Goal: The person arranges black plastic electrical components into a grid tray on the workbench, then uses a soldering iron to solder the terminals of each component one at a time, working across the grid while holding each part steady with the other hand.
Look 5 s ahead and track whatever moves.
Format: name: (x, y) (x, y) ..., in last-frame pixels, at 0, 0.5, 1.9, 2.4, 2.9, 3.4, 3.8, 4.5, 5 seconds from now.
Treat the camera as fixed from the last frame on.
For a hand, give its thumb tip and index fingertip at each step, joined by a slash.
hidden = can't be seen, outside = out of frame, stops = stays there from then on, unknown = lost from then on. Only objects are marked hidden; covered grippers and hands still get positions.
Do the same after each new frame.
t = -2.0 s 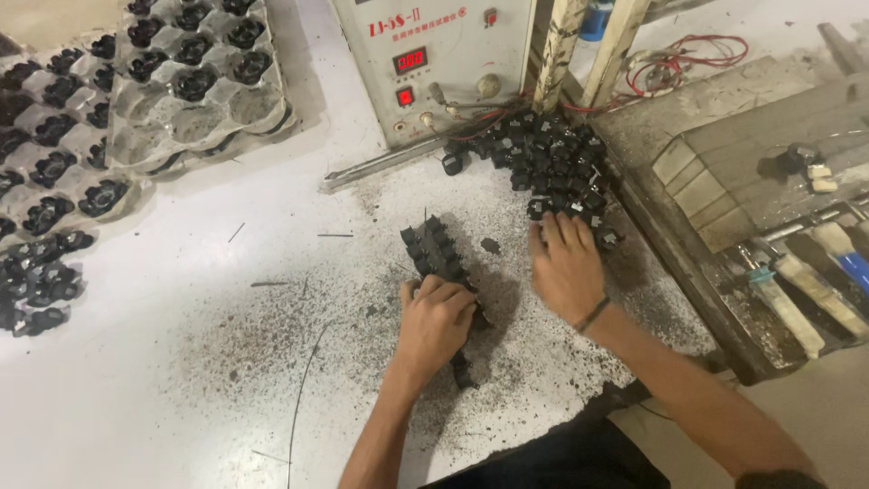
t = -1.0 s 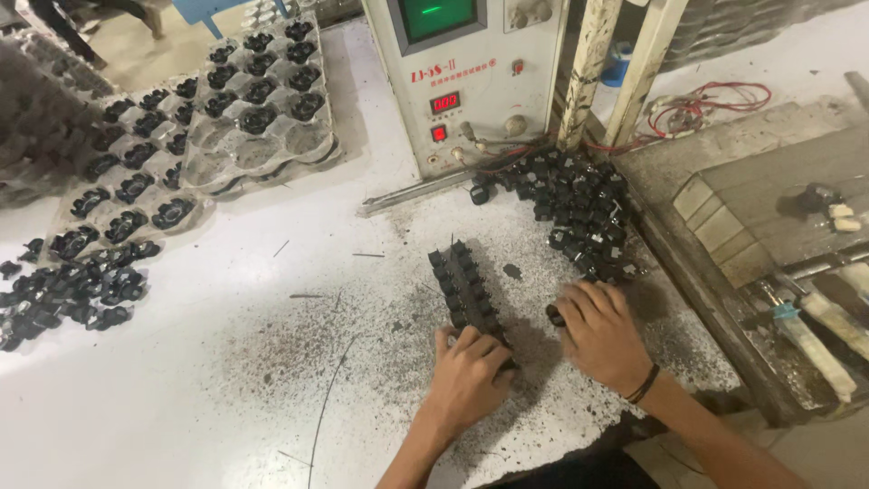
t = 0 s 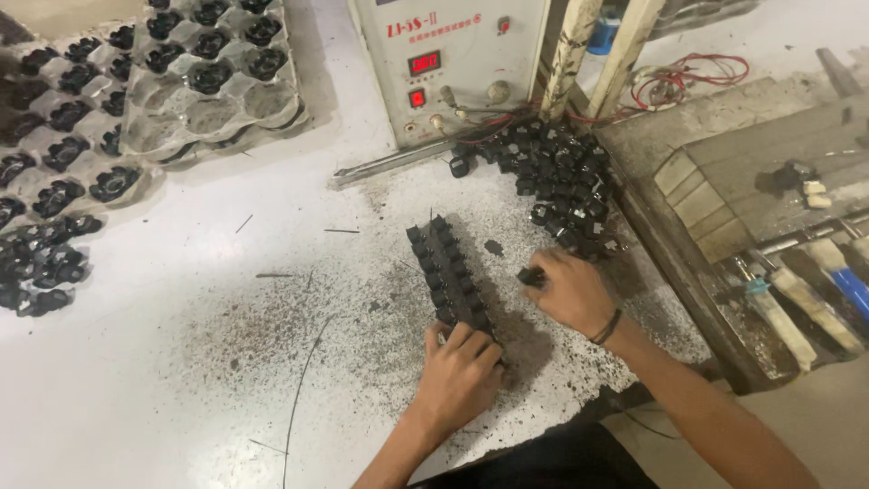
black plastic component: (531, 277) (488, 365) stops
black plastic component: (459, 166) (458, 161) (468, 228) (474, 236) (472, 235) hidden hidden hidden hidden
black plastic component: hidden hidden hidden (521, 204) (491, 274) (494, 260) hidden hidden hidden
black plastic component: hidden hidden hidden hidden (511, 206) (510, 206) (511, 240) (495, 274) hidden
black plastic component: hidden hidden hidden hidden hidden hidden hidden (512, 240) (519, 275)
left hand: (496, 370)/(494, 358) (436, 227)/(439, 218) (471, 233)/(479, 217) (479, 257)/(486, 215) (479, 256)/(485, 218) (486, 274)/(480, 209) (485, 273)/(479, 214) (486, 272)/(478, 218) (491, 290)/(486, 207)
right hand: (521, 285)/(533, 269) (444, 173)/(446, 157) (483, 259)/(487, 246) (532, 235)/(516, 220) (495, 279)/(498, 271) (518, 237)/(503, 207) (512, 245)/(515, 240) (493, 289)/(501, 282) (514, 281)/(514, 266)

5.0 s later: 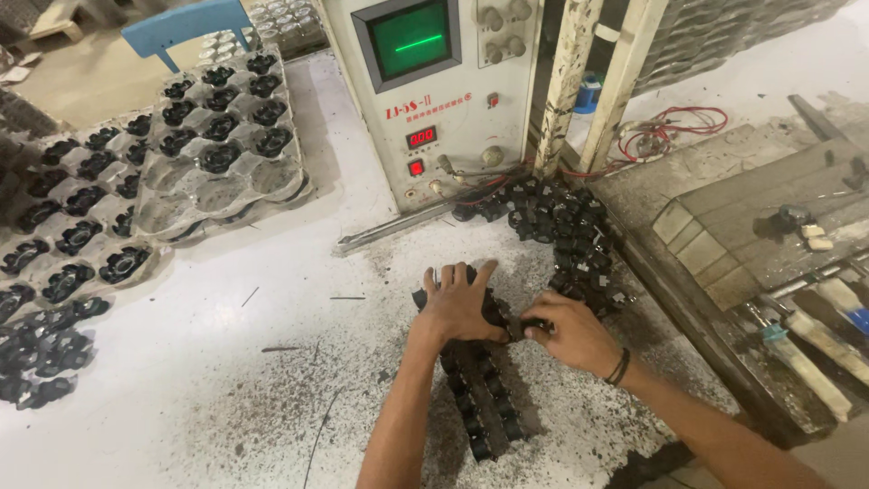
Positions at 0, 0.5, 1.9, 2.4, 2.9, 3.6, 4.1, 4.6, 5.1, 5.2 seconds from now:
black plastic component: (531, 326) (521, 357) hidden hidden hidden hidden hidden hidden hidden hidden
black plastic component: hidden hidden (550, 320) (518, 367) hidden hidden hidden hidden hidden hidden
black plastic component: hidden hidden hidden (560, 312) (560, 304) (535, 386) hidden hidden hidden hidden
black plastic component: hidden hidden hidden (573, 337) (573, 337) (573, 337) (545, 417) hidden hidden hidden
black plastic component: hidden hidden hidden (618, 299) (618, 299) (618, 299) (618, 299) (591, 321) hidden hidden
left hand: (505, 344)/(489, 260) (503, 346)/(479, 270) (508, 354)/(483, 267) (508, 356)/(507, 350) (523, 378)/(522, 366) (517, 374)/(520, 367) (529, 395)/(531, 387) (538, 423)/(535, 407) (468, 275)/(465, 264) (466, 271)/(466, 262)
right hand: (527, 333)/(525, 317) (536, 359)/(535, 358) (552, 349)/(551, 328) (526, 385)/(532, 376) (566, 323)/(548, 299) (540, 399)/(539, 382) (556, 436)/(561, 420) (592, 331)/(595, 327) (531, 274)/(529, 263) (561, 277)/(552, 260)

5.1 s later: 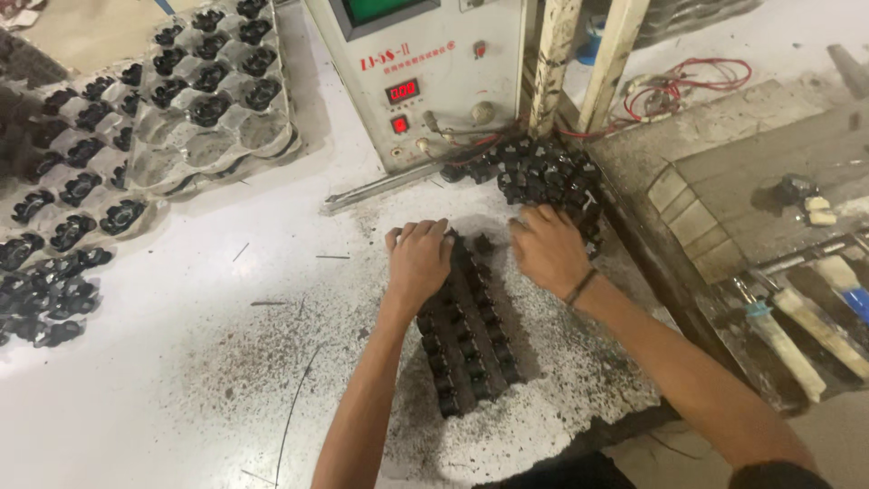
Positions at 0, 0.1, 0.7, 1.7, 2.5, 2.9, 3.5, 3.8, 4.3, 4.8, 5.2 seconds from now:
black plastic component: (482, 244) (482, 244) (485, 236) (483, 237) (484, 239) (484, 239) (476, 224) stops
black plastic component: hidden (542, 224) (503, 263) hidden hidden hidden hidden hidden hidden hidden hidden
black plastic component: hidden hidden hidden (522, 218) (504, 273) (501, 271) hidden hidden hidden hidden hidden
black plastic component: hidden hidden hidden hidden hidden (522, 210) (512, 279) (510, 285) hidden hidden hidden
black plastic component: hidden hidden hidden hidden hidden hidden hidden (546, 208) (547, 248) (511, 293) hidden
left hand: (451, 239)/(449, 227) (452, 235)/(453, 225) (481, 237)/(487, 226) (486, 249)/(497, 221) (494, 261)/(495, 224) (494, 259)/(490, 217) (498, 274)/(498, 266) (495, 273)/(496, 267) (497, 281)/(495, 266) (490, 250)/(478, 206) (501, 267)/(482, 199)
right hand: (516, 240)/(516, 229) (548, 244)/(540, 226) (507, 269)/(515, 261) (511, 231)/(523, 229) (504, 278)/(513, 278) (530, 217)/(521, 207) (520, 268)/(522, 267) (542, 244)/(539, 225) (566, 262)/(548, 247) (510, 294)/(519, 289) (560, 272)/(548, 247)

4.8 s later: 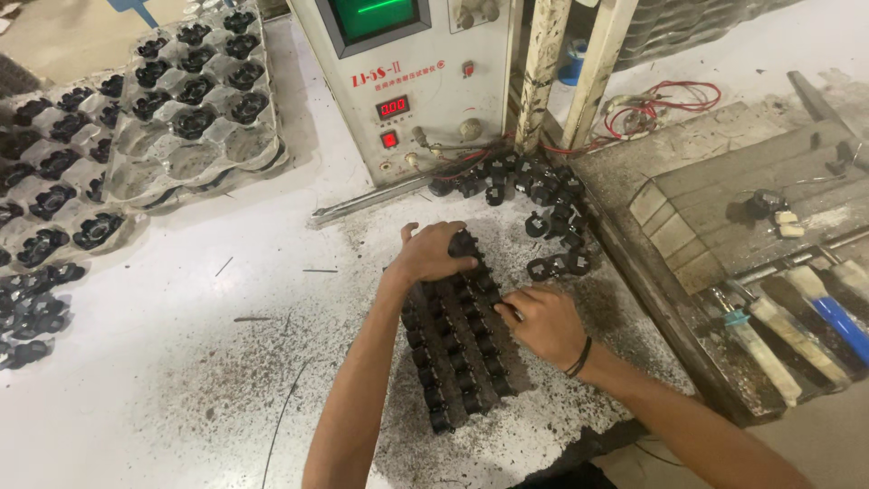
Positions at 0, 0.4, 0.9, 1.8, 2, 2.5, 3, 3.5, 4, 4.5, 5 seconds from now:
black plastic component: (539, 269) (538, 267) (504, 319) hidden hidden hidden hidden hidden hidden hidden hidden
black plastic component: hidden hidden (555, 265) (518, 341) (534, 341) hidden hidden hidden hidden hidden hidden
black plastic component: hidden hidden (536, 225) (536, 225) (536, 225) (530, 268) (541, 315) (537, 359) hidden hidden hidden
black plastic component: hidden hidden hidden hidden hidden hidden hidden (563, 259) (536, 287) (543, 381) hidden
black plastic component: hidden hidden hidden hidden hidden hidden hidden hidden hidden (584, 274) (570, 286)
left hand: (478, 264)/(466, 221) (489, 281)/(470, 215) (491, 312)/(486, 228) (501, 316)/(501, 315) (502, 319)/(501, 319) (513, 340)/(511, 332) (504, 345)/(513, 334) (510, 337)/(510, 337) (517, 368)/(522, 352) (519, 356)/(519, 356) (533, 384)/(529, 372)
right hand: (499, 308)/(508, 303) (547, 286)/(535, 261) (511, 331)/(518, 323) (529, 351)/(534, 342) (526, 341)/(530, 334) (545, 282)/(528, 262) (536, 320)/(540, 310) (533, 366)/(538, 358) (534, 291)/(527, 276) (547, 388)/(552, 380) (579, 296)/(572, 272)

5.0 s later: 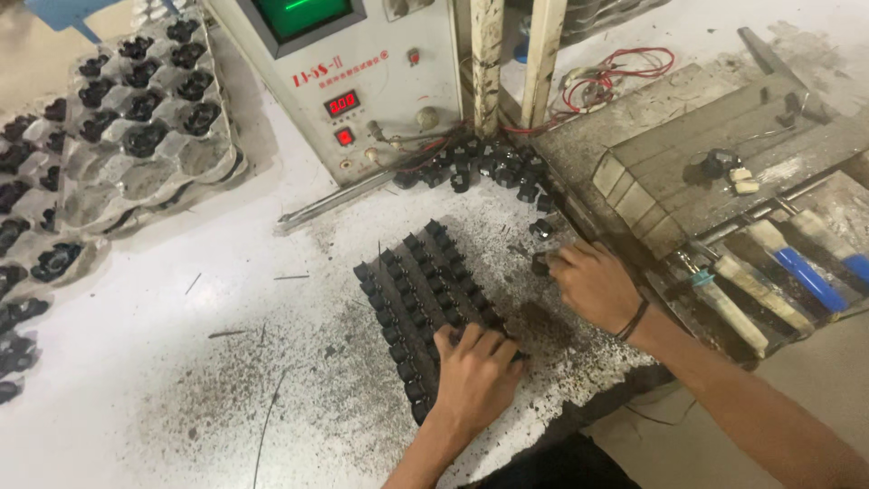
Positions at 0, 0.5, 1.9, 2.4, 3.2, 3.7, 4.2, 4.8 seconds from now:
black plastic component: hidden (458, 218) (465, 223) (462, 224) (464, 232) (466, 233) hidden hidden
black plastic component: hidden hidden (484, 209) (479, 243) hidden hidden hidden hidden
black plastic component: hidden hidden hidden hidden (499, 245) (486, 259) hidden hidden
black plastic component: hidden hidden hidden hidden hidden hidden (529, 200) (530, 260)
left hand: (513, 365)/(508, 354) (431, 229)/(430, 214) (473, 236)/(475, 204) (472, 230)/(477, 211) (477, 247)/(475, 206) (477, 249)/(475, 213) (492, 262)/(478, 195) (489, 259)/(472, 205)
right hand: (553, 273)/(543, 250) (454, 201)/(463, 203) (497, 217)/(477, 198) (480, 244)/(489, 238) (509, 260)/(501, 236) (496, 265)/(506, 268) (532, 218)/(513, 192) (517, 261)/(519, 253)

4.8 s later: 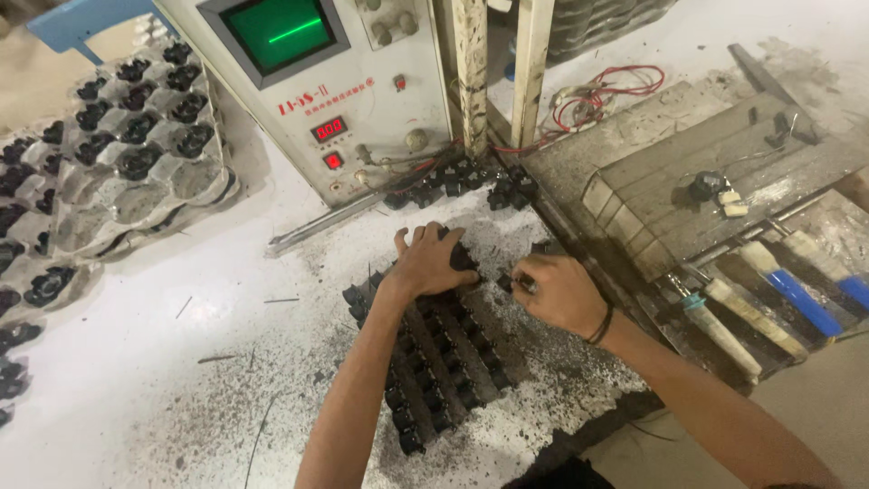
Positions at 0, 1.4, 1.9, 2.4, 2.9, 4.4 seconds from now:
black plastic component: hidden (500, 208) (507, 324) hidden hidden hidden
left hand: (481, 280)/(464, 226) (490, 297)/(468, 215) (489, 315)/(488, 309) (500, 333)/(500, 321) (501, 329)/(503, 324) (447, 234)/(449, 214)
right hand: (509, 284)/(510, 275) (501, 226)/(484, 204) (505, 330)/(513, 322) (525, 287)/(524, 259) (506, 263)/(515, 266) (533, 373)/(522, 349)

